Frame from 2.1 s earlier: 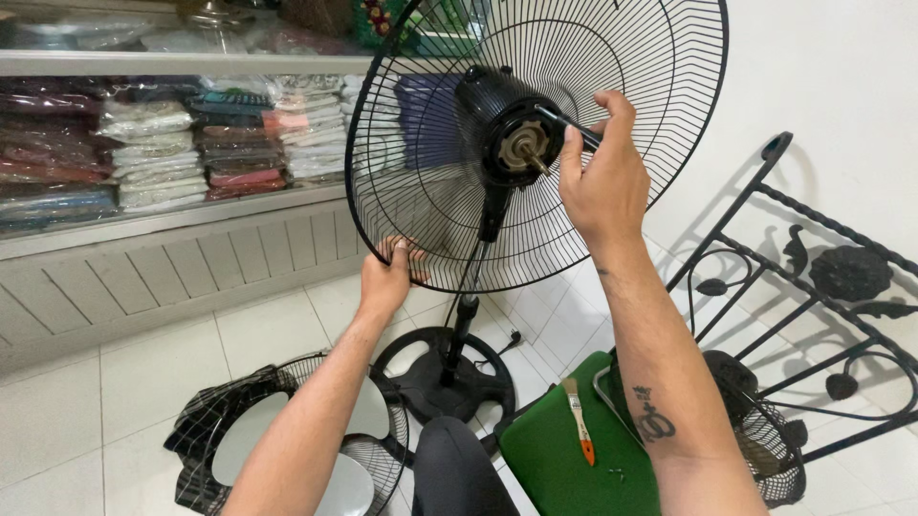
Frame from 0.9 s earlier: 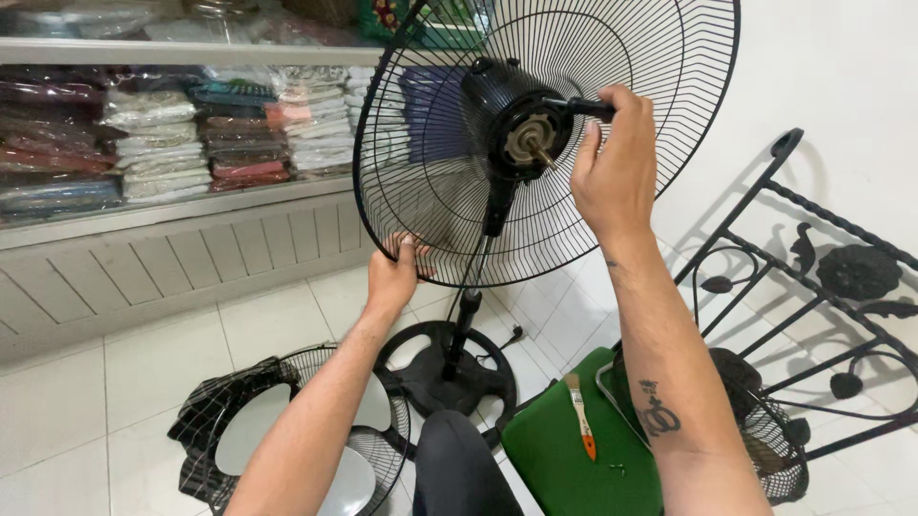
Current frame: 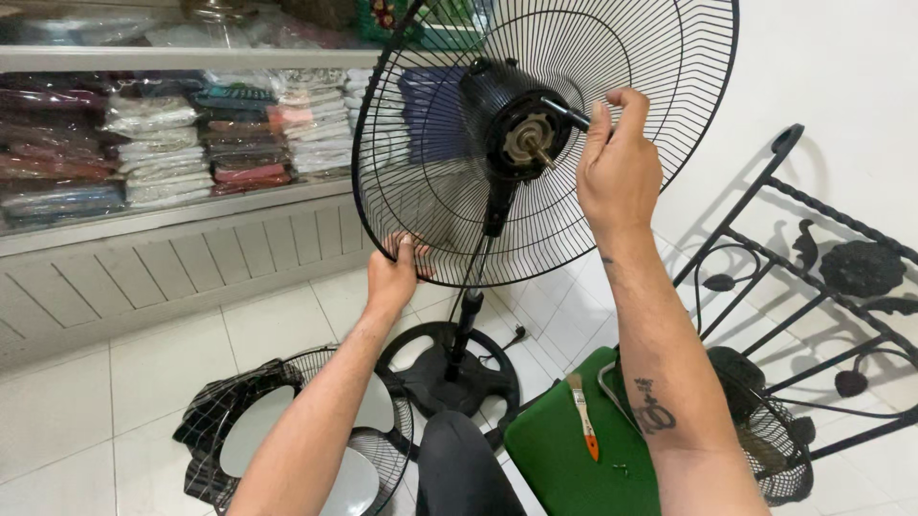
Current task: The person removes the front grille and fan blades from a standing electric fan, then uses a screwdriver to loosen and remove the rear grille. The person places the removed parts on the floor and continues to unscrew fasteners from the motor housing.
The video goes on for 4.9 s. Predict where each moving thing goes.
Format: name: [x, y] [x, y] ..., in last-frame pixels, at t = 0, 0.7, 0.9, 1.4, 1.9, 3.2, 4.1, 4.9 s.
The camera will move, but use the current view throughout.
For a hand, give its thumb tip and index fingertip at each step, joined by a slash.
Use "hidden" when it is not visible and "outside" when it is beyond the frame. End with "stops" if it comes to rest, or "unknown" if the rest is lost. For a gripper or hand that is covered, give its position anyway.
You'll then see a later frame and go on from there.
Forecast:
black-handled screwdriver: [577, 118] [568, 115] [570, 114] [576, 114] [566, 118] [570, 131] [558, 124] [612, 151]
left hand: [408, 238]/[419, 238] [406, 237]/[415, 234] [406, 236]/[415, 235] [409, 239]/[416, 239] [432, 264]/[424, 279] [516, 102]/[521, 98] [520, 109]/[520, 100] [532, 118]/[519, 96]
right hand: [597, 123]/[614, 106] [578, 109]/[591, 103] [593, 108]/[605, 91] [585, 118]/[601, 98] [573, 127]/[577, 112] [565, 129]/[581, 111] [567, 135]/[568, 128] [642, 123]/[654, 119]

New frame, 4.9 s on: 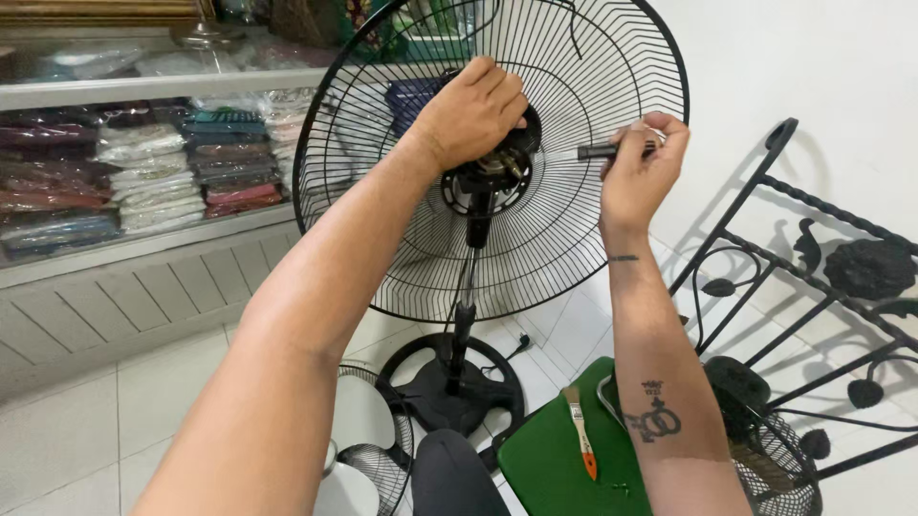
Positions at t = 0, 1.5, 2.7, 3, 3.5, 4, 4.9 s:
black wire rear fan grille: [489, 169] [354, 252] [311, 428] [320, 452] [323, 453] [324, 440] [324, 440]
black-handled screwdriver: [605, 151] hidden [417, 387] [419, 410] [418, 416] [406, 374] [524, 380]
left hand: [524, 120]/[510, 98] [195, 348]/[100, 349] [210, 450]/[208, 457] [225, 472]/[224, 474] [240, 466]/[223, 464] [289, 412]/[280, 396] [497, 365]/[491, 356]
right hand: [635, 120]/[646, 117] [527, 137]/[557, 159] [389, 355]/[408, 353] [393, 388]/[410, 384] [393, 390]/[412, 390] [381, 342]/[387, 354] [505, 378]/[508, 370]

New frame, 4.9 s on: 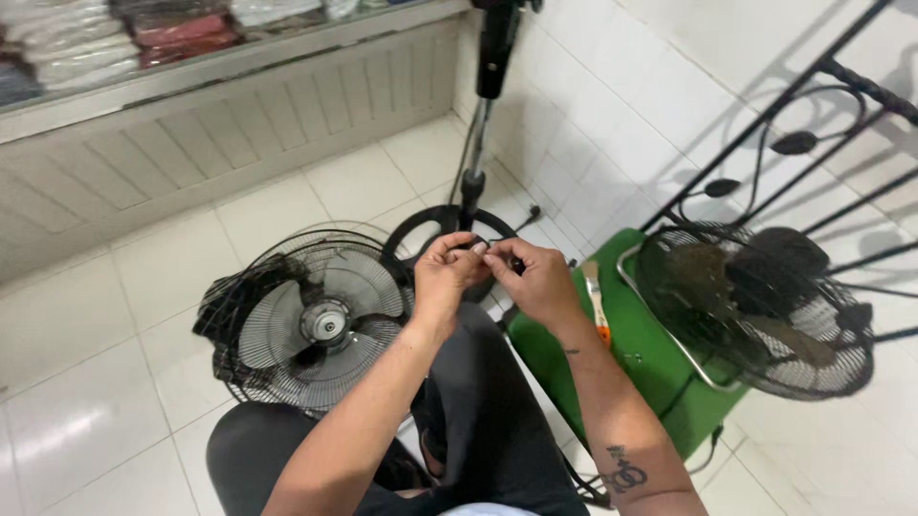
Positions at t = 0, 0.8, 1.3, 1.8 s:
black-handled screwdriver: [509, 261] [646, 350] [641, 352] [643, 341]
left hand: [480, 246]/[474, 237] [573, 319]/[584, 300] [581, 332]/[592, 316] [579, 347]/[585, 329]
right hand: [488, 260]/[491, 251] [634, 341]/[638, 337] [629, 345]/[631, 344] [625, 345]/[632, 343]

